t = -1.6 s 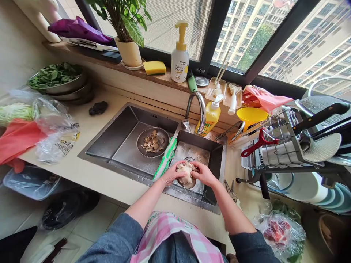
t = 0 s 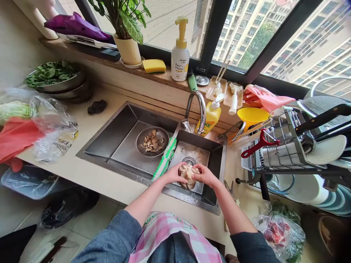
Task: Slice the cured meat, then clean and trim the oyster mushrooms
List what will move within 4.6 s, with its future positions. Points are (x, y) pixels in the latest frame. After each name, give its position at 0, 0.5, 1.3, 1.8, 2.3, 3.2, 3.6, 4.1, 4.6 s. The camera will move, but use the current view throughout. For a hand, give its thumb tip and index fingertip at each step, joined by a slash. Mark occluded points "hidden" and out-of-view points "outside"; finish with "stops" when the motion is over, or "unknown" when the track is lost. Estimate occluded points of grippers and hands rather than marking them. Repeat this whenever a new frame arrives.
left hand: (187, 183)/(188, 165) (188, 180)/(189, 161) (185, 178)/(185, 163) (186, 182)/(189, 167) (186, 179)/(187, 164) (184, 176)/(185, 164) (189, 176)/(188, 164) (189, 169)/(185, 160) (192, 172)/(191, 170)
right hand: (191, 175)/(193, 170) (191, 173)/(194, 169) (195, 171)/(196, 168) (195, 178)/(195, 175) (189, 176)/(192, 171) (190, 173)/(190, 175) (193, 172)/(193, 175) (200, 165)/(200, 168) (200, 164)/(201, 166)

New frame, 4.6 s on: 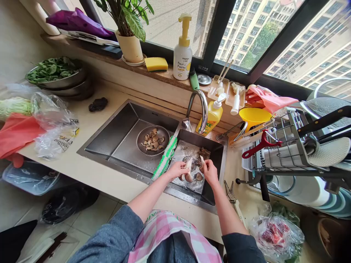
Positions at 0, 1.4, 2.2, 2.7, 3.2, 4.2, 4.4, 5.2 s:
oyster mushroom cluster: (187, 172) (186, 164) (179, 170) (186, 169) (187, 169) (188, 172) stops
left hand: (192, 171)/(191, 170) (181, 180)/(182, 177) (181, 168)/(178, 166) (186, 161)/(188, 164) (183, 159)/(185, 162) (187, 169)/(187, 163) (187, 170)/(186, 164) (185, 171)/(185, 164)
right hand: (200, 164)/(201, 165) (188, 168)/(190, 161) (179, 171)/(182, 169) (192, 172)/(189, 168) (195, 168)/(195, 168) (191, 173)/(191, 174) (192, 174)/(191, 176) (192, 175)/(195, 176)

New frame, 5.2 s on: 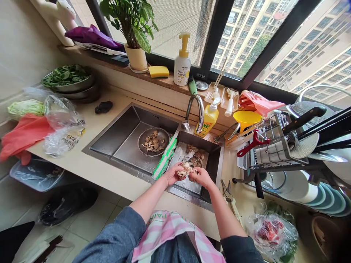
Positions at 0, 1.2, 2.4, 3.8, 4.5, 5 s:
oyster mushroom cluster: (185, 170) (182, 168) (186, 170) (188, 169) (189, 171) (193, 175)
left hand: (184, 169)/(184, 163) (182, 166)/(181, 162) (183, 162)/(189, 168) (188, 170)/(187, 163) (188, 170)/(189, 163) (192, 173)/(193, 167)

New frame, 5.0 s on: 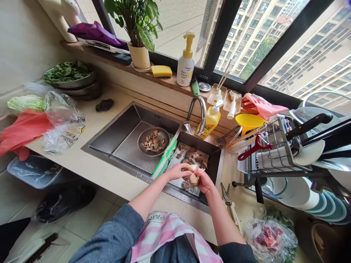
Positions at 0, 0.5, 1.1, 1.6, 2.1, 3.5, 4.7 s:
oyster mushroom cluster: (192, 177) (189, 170) (191, 172) (188, 169) (184, 172) (186, 172) (188, 178)
left hand: (192, 174)/(193, 168) (188, 168)/(192, 168) (187, 173)/(192, 172) (188, 167)/(189, 167) (188, 169)/(187, 167) (181, 175)/(181, 168) (182, 160)/(184, 152)

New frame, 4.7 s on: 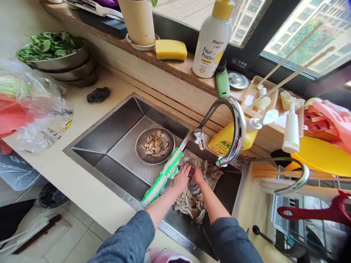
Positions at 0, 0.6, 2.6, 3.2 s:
white-handled kitchen shears: outside outside outside (203, 258)
small oyster mushroom piece: hidden hidden outside (99, 172)
right hand: (191, 171)/(188, 166) (220, 220)/(216, 212) outside/(1, 182) (200, 254)/(218, 245)

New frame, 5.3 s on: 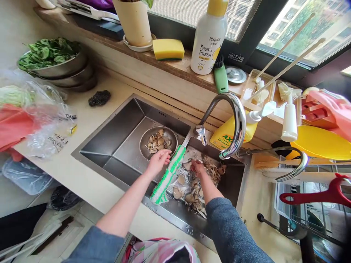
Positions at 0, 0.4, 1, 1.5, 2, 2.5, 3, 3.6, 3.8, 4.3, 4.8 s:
white-handled kitchen shears: hidden (247, 248) (245, 258) (247, 256) (223, 257) outside outside outside outside outside outside
large-capped oyster mushroom piece: hidden (199, 180) (195, 206) (196, 212) (198, 220) (198, 226) (197, 231) (193, 227) (192, 219) (193, 218) (186, 201)
left hand: (170, 155)/(170, 153) (203, 189)/(201, 181) (200, 201)/(201, 198) (206, 204)/(206, 203) (208, 217)/(205, 220) (208, 238)/(214, 213) (208, 245)/(216, 225) (204, 228)/(208, 218) (201, 214)/(203, 204) (203, 207)/(205, 205) (195, 186)/(196, 184)

